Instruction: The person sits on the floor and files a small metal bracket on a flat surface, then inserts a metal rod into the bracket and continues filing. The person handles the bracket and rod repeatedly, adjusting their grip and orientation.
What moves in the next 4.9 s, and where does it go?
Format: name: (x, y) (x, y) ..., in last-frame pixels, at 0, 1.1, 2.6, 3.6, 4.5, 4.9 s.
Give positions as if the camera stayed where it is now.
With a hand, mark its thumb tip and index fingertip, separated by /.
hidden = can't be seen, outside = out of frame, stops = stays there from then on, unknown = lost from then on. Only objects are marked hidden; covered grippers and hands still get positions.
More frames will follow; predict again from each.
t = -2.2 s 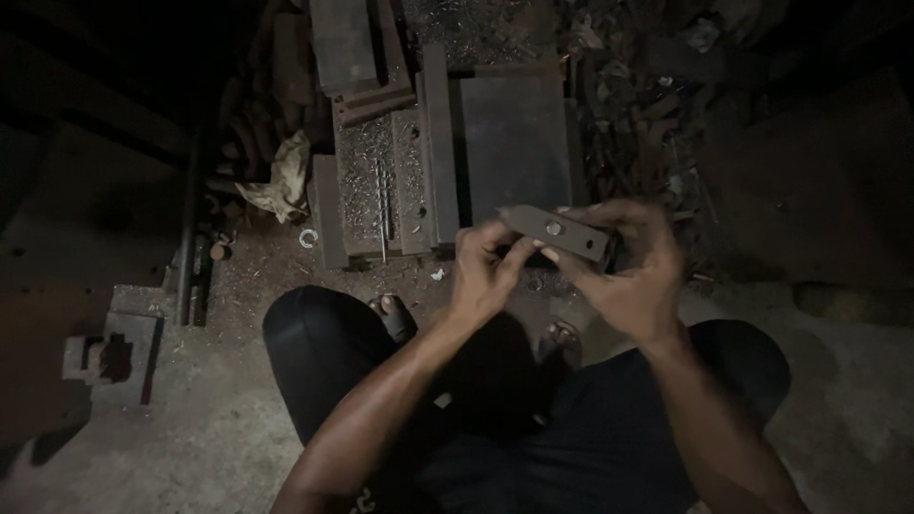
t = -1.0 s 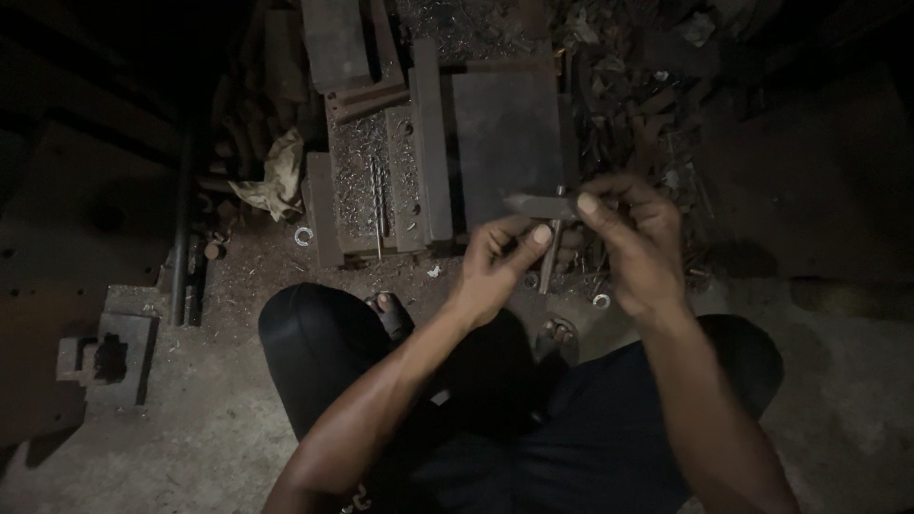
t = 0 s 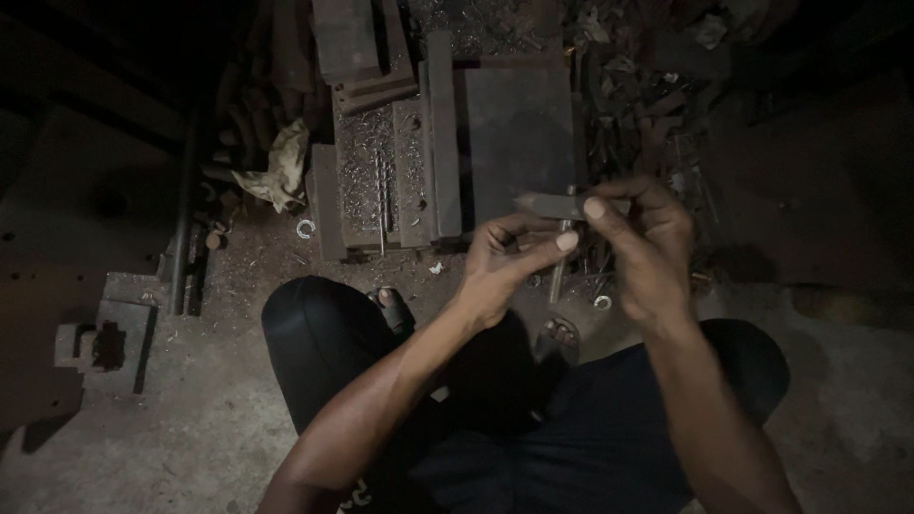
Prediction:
flat metal bracket with holes: (560, 206) (565, 198) (535, 198) (558, 213) (551, 198) (551, 203)
short round metal rod: (563, 248) (561, 242) (532, 242) (555, 247) stops
left hand: (565, 248)/(564, 229) (559, 245)/(555, 221) (526, 221)/(524, 188) (553, 240)/(542, 196) (541, 264)/(538, 165) (539, 263)/(539, 170)
right hand: (589, 206)/(597, 198) (584, 206)/(592, 190) (531, 251)/(533, 210) (551, 243)/(546, 240) (559, 230)/(555, 210) (558, 233)/(561, 213)

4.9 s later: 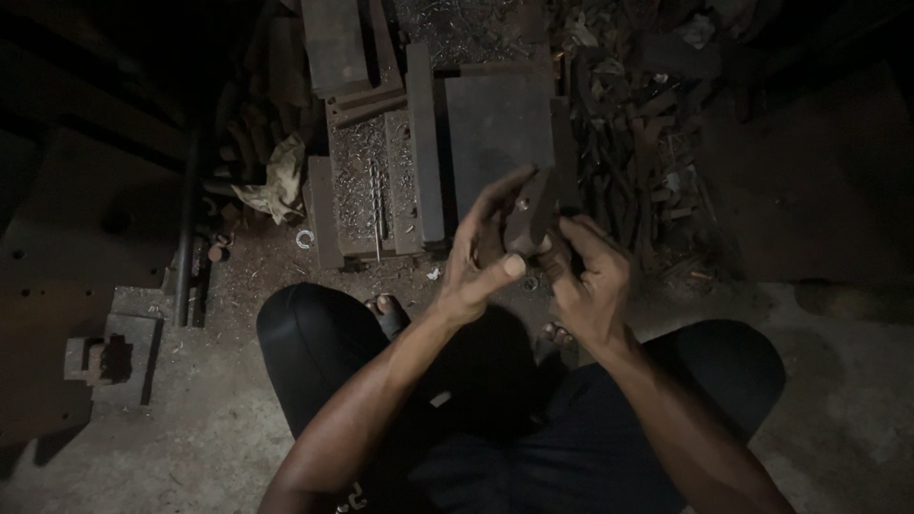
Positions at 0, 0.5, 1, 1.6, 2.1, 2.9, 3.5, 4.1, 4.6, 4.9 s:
flat metal bracket with holes: (531, 210) (523, 208) (518, 222) (519, 222) (529, 210) (532, 212) (529, 216) (519, 212) (491, 195) (514, 209)
short round metal rod: (544, 247) (533, 242) (516, 255) (516, 254) (533, 255) (544, 249) (540, 251) (536, 252) (596, 205) (586, 208)
left hand: (519, 269)/(521, 177) (483, 239)/(525, 193) (454, 219)/(518, 231) (457, 222)/(524, 233) (530, 245)/(534, 191) (527, 234)/(522, 206) (523, 237)/(521, 208) (509, 227)/(511, 202) (487, 221)/(478, 177) (499, 231)/(505, 194)
right hand: (541, 238)/(544, 218) (525, 242)/(523, 249) (509, 255)/(499, 261) (508, 257)/(500, 262) (519, 255)/(514, 244) (526, 244)/(524, 235) (524, 251)/(521, 241) (510, 255)/(509, 246) (596, 198)/(583, 196) (586, 204)/(571, 198)

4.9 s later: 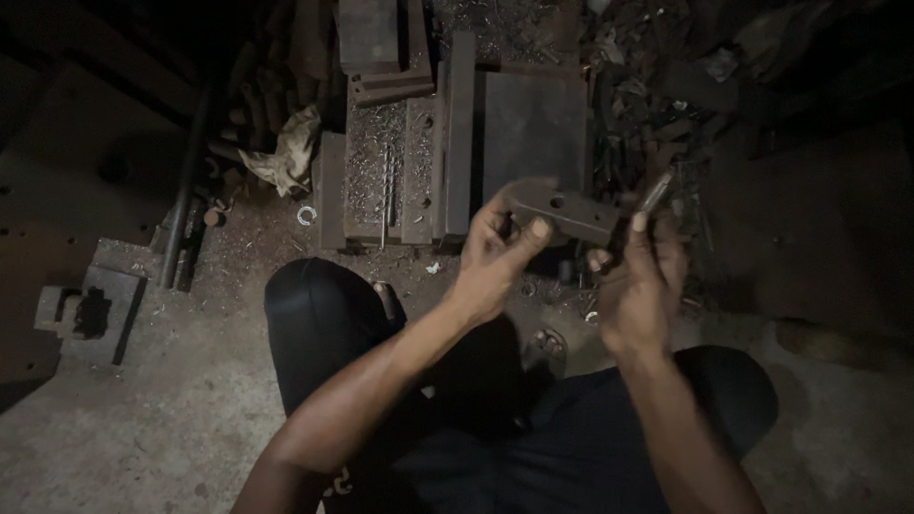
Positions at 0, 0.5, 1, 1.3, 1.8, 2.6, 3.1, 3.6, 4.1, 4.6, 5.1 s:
flat metal bracket with holes: (561, 211) (556, 207) (544, 191) (535, 184) (536, 183) (539, 208) (536, 207) (541, 210) (545, 208) (560, 235) hidden
short round metal rod: (637, 220) (647, 213) (644, 209) (636, 195) (671, 184) (650, 194) (621, 194) (621, 192) (661, 212) hidden hidden
left hand: (547, 231)/(551, 195) (542, 225)/(548, 190) (542, 214)/(528, 165) (535, 205)/(516, 150) (534, 199)/(519, 164) (524, 230)/(509, 192) (533, 228)/(519, 197) (534, 224)/(519, 195) (535, 229)/(516, 190) (544, 232)/(550, 212) (484, 188)/(476, 143)
right hand: (639, 215)/(623, 208) (643, 211)/(637, 186) (652, 206)/(650, 184) (644, 217)/(644, 168) (663, 206)/(673, 178) (642, 197)/(669, 175) (613, 205)/(628, 186) (606, 194)/(628, 180) (653, 199)/(667, 189) (575, 242)/(577, 209) (871, 355)/(880, 352)

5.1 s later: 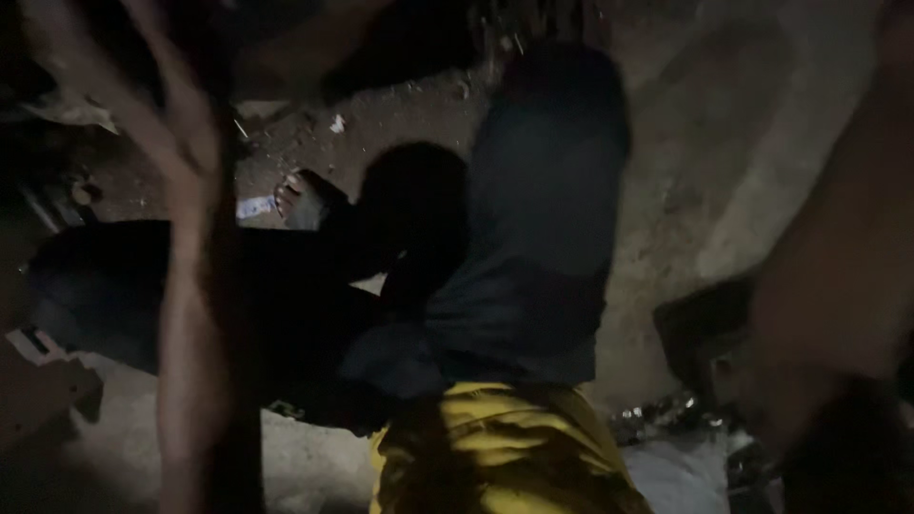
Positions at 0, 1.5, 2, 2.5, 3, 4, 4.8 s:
left hand: (175, 66)/(87, 8) (134, 80)/(32, 8) (133, 46)/outside (135, 30)/outside (152, 23)/outside (181, 72)/outside (176, 46)/outside
right hand: outside (571, 47)/(573, 54) outside outside outside (578, 66)/(570, 62) (614, 73)/(604, 73)

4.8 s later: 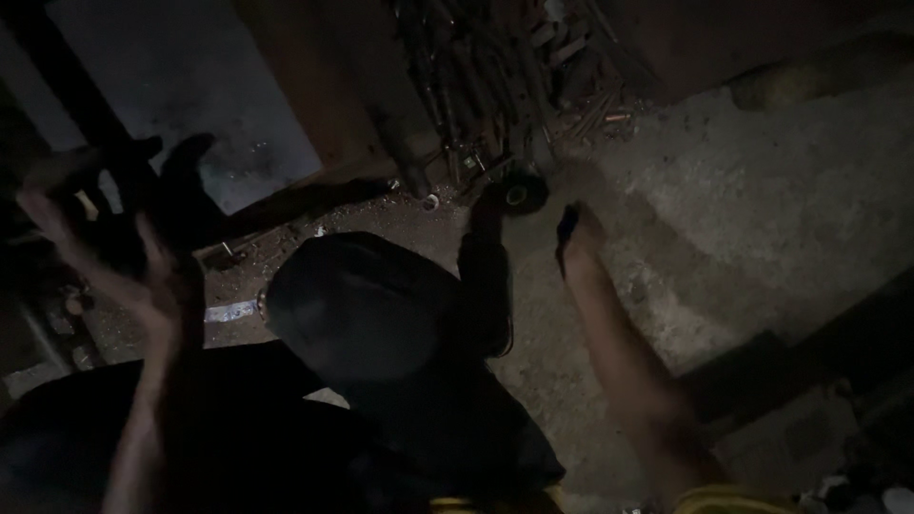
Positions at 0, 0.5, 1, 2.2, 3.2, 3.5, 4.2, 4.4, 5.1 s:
flat metal bracket with holes: hidden hidden hidden hidden (184, 151) (169, 191) (138, 199) (156, 194) (135, 197)
left hand: (151, 223)/(67, 203) (124, 262)/(30, 245) (128, 258)/(61, 237) (99, 247)/(57, 203) outside outside (78, 244)/(57, 214) (101, 242)/(78, 218) outside
right hand: (581, 207)/(574, 205) (592, 113)/(591, 110) (622, 69)/(622, 66) (611, 84)/(604, 87) (235, 185)/(252, 164) (203, 213)/(186, 166) (227, 210)/(204, 148) (238, 196)/(217, 147) (182, 214)/(165, 165)

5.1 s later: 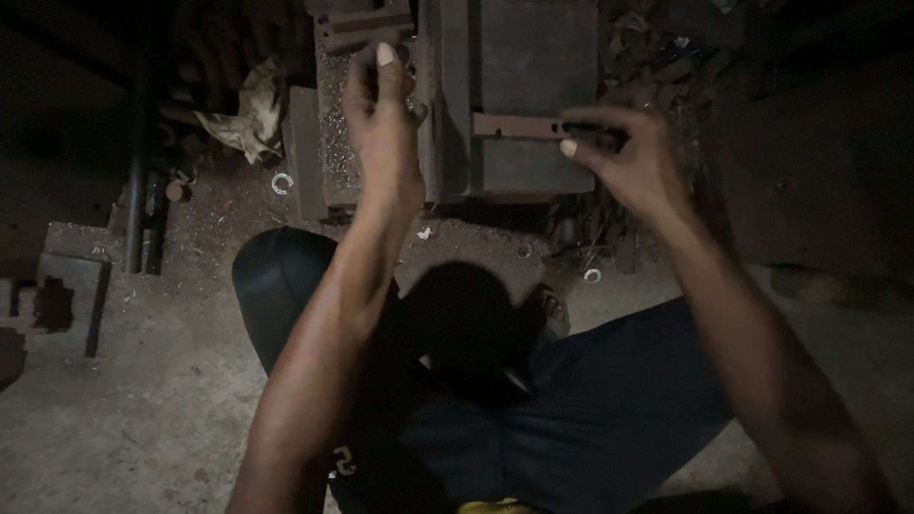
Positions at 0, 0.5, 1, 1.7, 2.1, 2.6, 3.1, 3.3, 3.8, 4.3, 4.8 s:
flat metal bracket with holes: (526, 127) (526, 126) (534, 102) (533, 102) (514, 103) (517, 106) (504, 107) (493, 103) (503, 104) (550, 118) (554, 132)
left hand: (389, 66)/(368, 52) (509, 133)/(503, 89) (480, 121)/(472, 108) (518, 121)/(522, 108) (496, 110)/(464, 82) (518, 105)/(498, 76) (504, 104)/(476, 86) (490, 94)/(455, 90) (505, 98)/(480, 77) (551, 108)/(540, 73) (532, 95)/(534, 79)
right hand: (563, 153)/(567, 118) (540, 159)/(552, 112) (565, 126)/(561, 88) (552, 130)/(543, 98) (560, 136)/(544, 109) (552, 145)/(531, 127) (531, 153)/(521, 120) (531, 145)/(514, 116) (538, 153)/(522, 119) (565, 156)/(569, 110) (566, 153)/(554, 133)

